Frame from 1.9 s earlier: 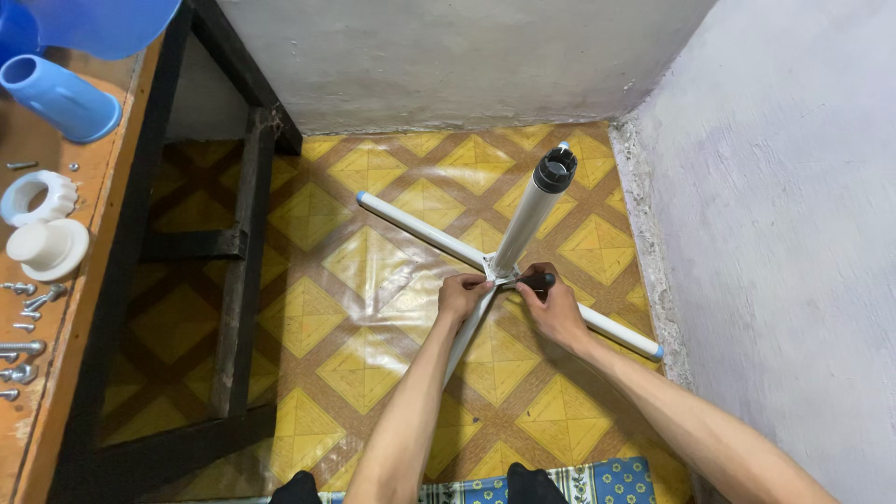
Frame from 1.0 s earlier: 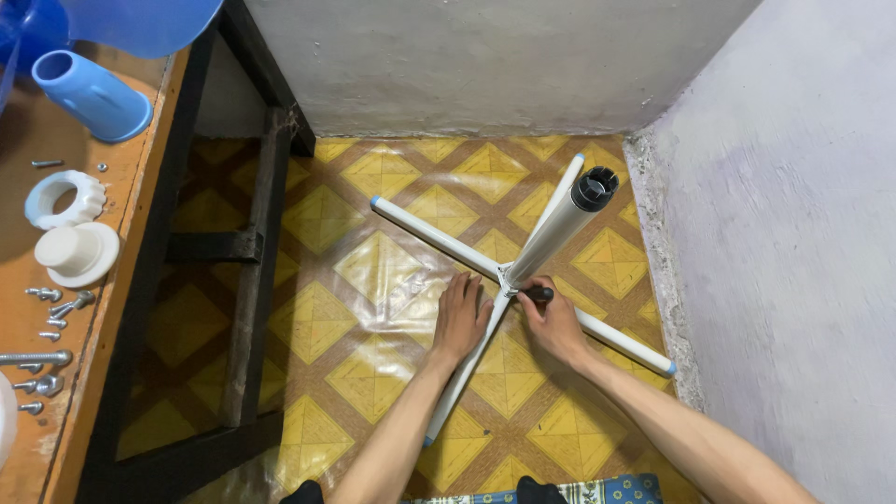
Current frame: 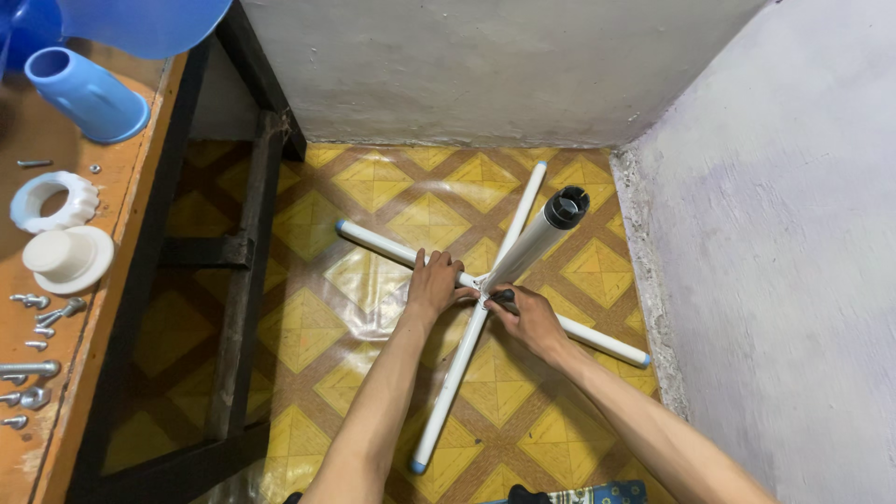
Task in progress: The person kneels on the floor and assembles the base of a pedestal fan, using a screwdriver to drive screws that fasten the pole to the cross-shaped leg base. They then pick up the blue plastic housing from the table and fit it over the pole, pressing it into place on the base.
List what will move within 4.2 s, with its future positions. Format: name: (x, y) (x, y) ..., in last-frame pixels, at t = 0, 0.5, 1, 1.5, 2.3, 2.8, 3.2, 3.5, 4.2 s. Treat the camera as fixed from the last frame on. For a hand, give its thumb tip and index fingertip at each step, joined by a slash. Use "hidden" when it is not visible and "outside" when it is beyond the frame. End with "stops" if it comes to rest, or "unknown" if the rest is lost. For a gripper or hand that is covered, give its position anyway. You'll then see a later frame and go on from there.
white fan stand with cross legs and pole: (486, 287) (473, 286) (475, 288) (501, 296) stops
black-handled screwdriver: (501, 297) (488, 292) (501, 290) (536, 298) (519, 304) stops
left hand: (483, 297)/(460, 268) (462, 317)/(455, 259) (473, 352)/(455, 324) (505, 347)/(485, 332) (498, 310)/(487, 278) stops
right hand: (489, 308)/(491, 295) (474, 301)/(478, 292) (480, 298)/(499, 291) (521, 299)/(543, 272) (513, 315)/(523, 302) (509, 313)/(514, 295) (514, 306)/(522, 290) (517, 311)/(523, 295) (511, 307)/(526, 295)

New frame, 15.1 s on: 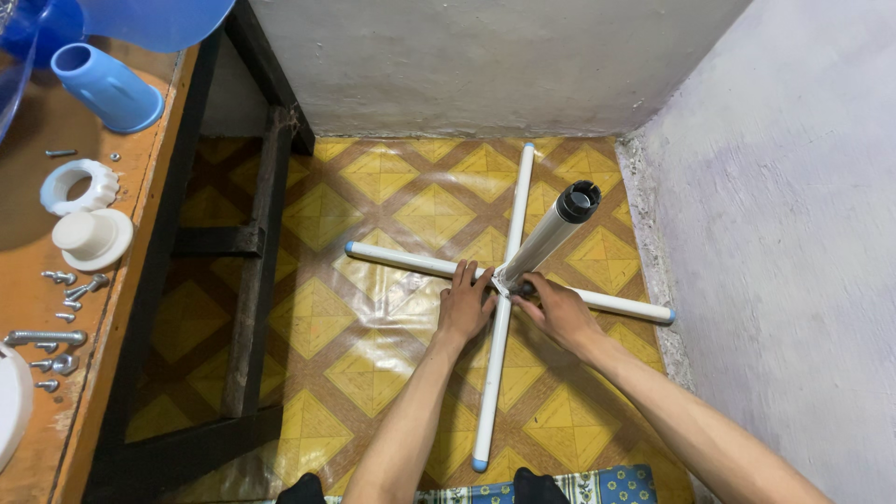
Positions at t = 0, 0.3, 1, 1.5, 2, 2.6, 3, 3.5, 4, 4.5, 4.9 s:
white fan stand with cross legs and pole: (504, 281) (504, 281) (504, 281) (504, 281) (503, 283) (496, 293) (490, 290) (487, 285) (497, 271) (495, 260) (495, 260)
black-handled screwdriver: (522, 288) (517, 292) (516, 290) (516, 307) (506, 320) (504, 336) (511, 328) (524, 299) (543, 266) (519, 294) (480, 256)
left hand: (497, 298)/(493, 264) (498, 298)/(492, 264) (496, 297)/(492, 263) (494, 291)/(489, 262) (486, 281)/(486, 265) (478, 296)/(473, 282) (471, 300)/(461, 287) (483, 305)/(464, 299) (510, 296)/(488, 290) (479, 316)/(471, 296) (439, 290)/(429, 252)
right hand: (517, 303)/(525, 280) (516, 302)/(511, 286) (513, 303)/(514, 286) (514, 321)/(513, 311) (486, 349)/(505, 333) (486, 367)/(503, 350) (502, 365)/(515, 340) (530, 335)/(534, 299) (552, 289)/(557, 271) (531, 311)/(527, 295) (483, 274)/(481, 252)

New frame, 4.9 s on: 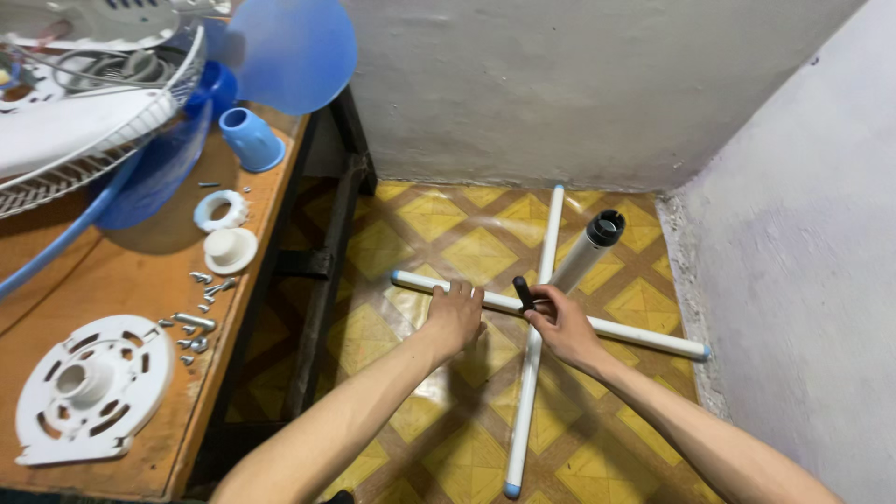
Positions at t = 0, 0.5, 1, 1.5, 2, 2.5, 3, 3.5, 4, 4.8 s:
black-handled screwdriver: (525, 297) (487, 245) (348, 205) (236, 208) (235, 209) (249, 209) (320, 219) (509, 242) (570, 296) (594, 338)
small silver screw: (197, 276) (197, 276) (189, 267) (180, 258) (166, 237) (195, 236) (271, 245) (478, 271) hidden hidden
left hand: (484, 327)/(476, 290) (468, 295)/(446, 240) (235, 245)/(233, 218) (165, 267)/(166, 246) (144, 233)/(154, 223) (174, 239)/(187, 229) (252, 249)/(258, 232) (468, 274)/(470, 262) (516, 313)/(518, 313) (535, 326)/(532, 320)
right hand: (527, 314)/(525, 294) (486, 268)/(485, 234) (348, 238)/(346, 198) (239, 240)/(236, 198) (231, 234)/(235, 198) (245, 233)/(250, 199) (313, 245)/(320, 206) (501, 271)/(509, 224) (566, 319)/(569, 285) (572, 340)/(583, 332)

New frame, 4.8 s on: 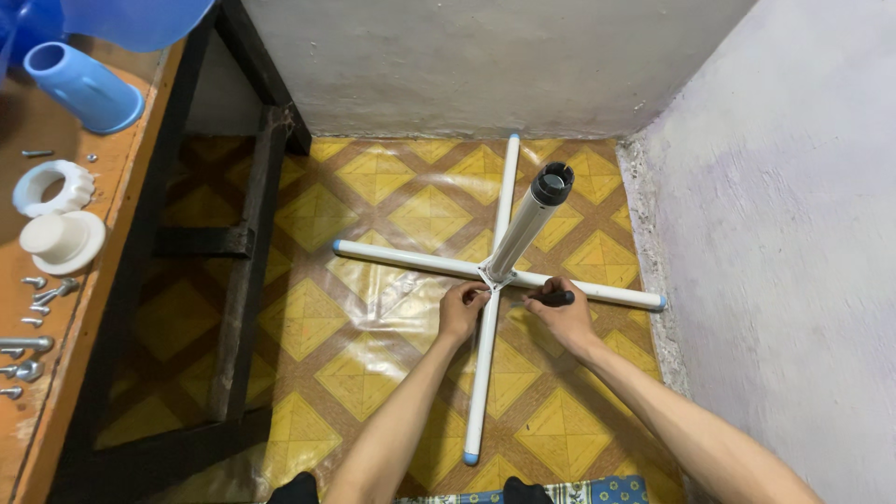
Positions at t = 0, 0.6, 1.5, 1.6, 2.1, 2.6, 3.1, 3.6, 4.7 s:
white fan stand with cross legs and pole: (494, 274) (494, 274) (494, 274) (494, 274) (494, 274) (493, 272) (487, 280) (465, 285) (477, 291)
black-handled screwdriver: (553, 298) (550, 287) (523, 290) (522, 287) (519, 281) (520, 274) (507, 285) (489, 284) (505, 293)
left hand: (491, 290)/(488, 283) (500, 287)/(501, 281) (494, 290)/(492, 281) (493, 291)/(492, 282) (488, 289)/(487, 281) (482, 274)/(475, 257) (467, 273)/(466, 264) (449, 284)/(439, 270) (476, 303)/(458, 288)
right hand: (530, 302)/(541, 293) (527, 286)/(538, 281) (505, 290)/(514, 280) (503, 290)/(513, 281) (501, 285)/(512, 275) (506, 282)/(518, 268) (487, 290)/(512, 278) (474, 286)/(491, 274) (493, 298)/(506, 282)

